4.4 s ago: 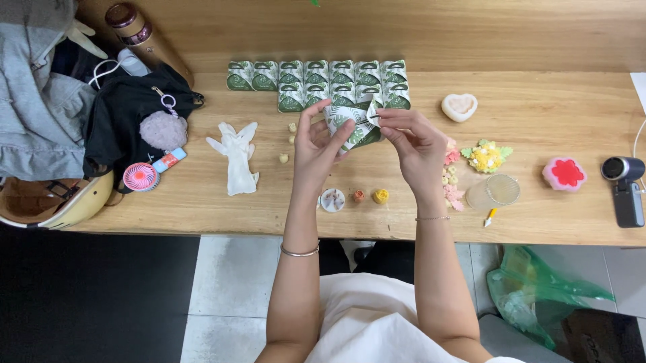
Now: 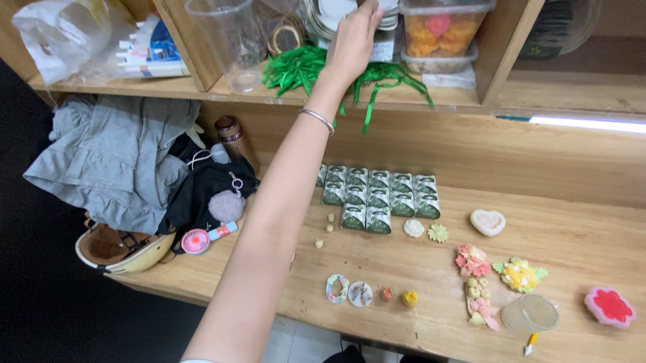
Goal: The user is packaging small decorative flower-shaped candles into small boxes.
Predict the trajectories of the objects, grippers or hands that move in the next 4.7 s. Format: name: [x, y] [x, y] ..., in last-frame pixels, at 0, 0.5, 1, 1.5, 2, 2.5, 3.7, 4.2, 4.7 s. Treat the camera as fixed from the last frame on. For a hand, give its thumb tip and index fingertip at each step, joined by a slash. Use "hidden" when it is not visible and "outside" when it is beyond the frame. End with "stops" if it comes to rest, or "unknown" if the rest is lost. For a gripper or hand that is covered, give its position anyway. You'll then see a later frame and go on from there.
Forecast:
white petal-shaped unfolded box: [341, 12] [368, 0] outside [380, 135] [344, 217] [328, 229] [376, 267] [356, 245] [356, 245]
small printed translucent bag: hidden [367, 48] [367, 48] [367, 48] [367, 48] [342, 59] [426, 244] [389, 255] [374, 250]
left hand: [380, 8]/[375, 11] [367, 13]/[369, 3] outside [345, 187]/[335, 177] [293, 246]/[296, 243] [287, 256]/[294, 256] [371, 270]/[368, 261] [393, 247]/[391, 236] [381, 243]/[375, 224]

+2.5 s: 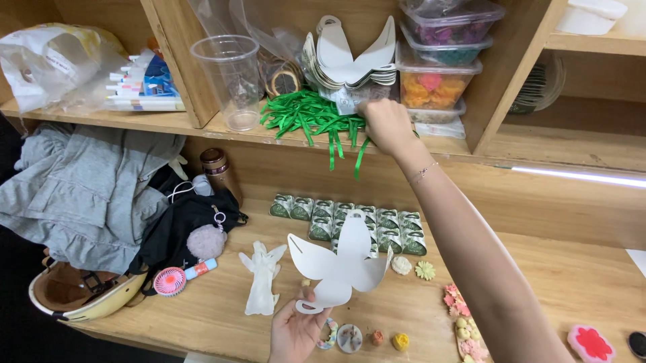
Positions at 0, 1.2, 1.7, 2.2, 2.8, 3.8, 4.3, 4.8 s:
white petal-shaped unfolded box: [341, 268] [383, 305] [381, 279] stops
small printed translucent bag: [358, 100] [447, 285] [410, 297] [392, 291] [388, 294] [391, 300] [388, 309] [388, 313]
left hand: [299, 299]/[307, 299] [376, 308]/[371, 298] [417, 290]/[412, 277] [402, 285]/[393, 264] [395, 274]/[391, 282] [396, 281]/[387, 268] [400, 306]/[386, 266] [388, 278]/[389, 281]
right hand: [370, 118]/[360, 112] [468, 280]/[472, 279] [420, 270]/[419, 281] [413, 284]/[421, 283] [401, 285]/[412, 266] [419, 278]/[419, 279] [404, 292]/[402, 286] [392, 300]/[400, 287]

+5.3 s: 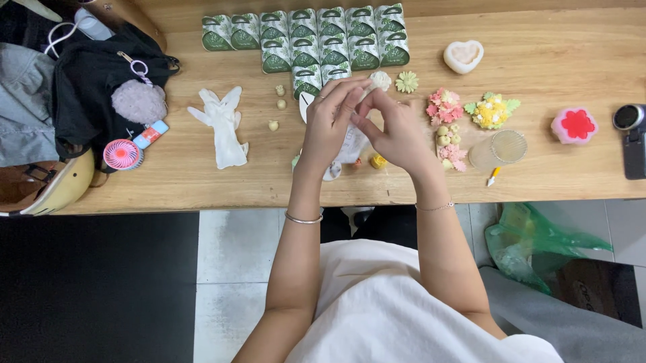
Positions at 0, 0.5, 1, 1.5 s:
small printed translucent bag: [350, 139] [351, 123] [350, 138] [316, 93]
left hand: [358, 90]/[368, 83] [363, 132]/[346, 73] [348, 168]/[355, 114] [328, 130]/[317, 89]
right hand: [353, 122]/[363, 112] [362, 148]/[367, 137] [361, 151]/[367, 141] [392, 167]/[391, 133]

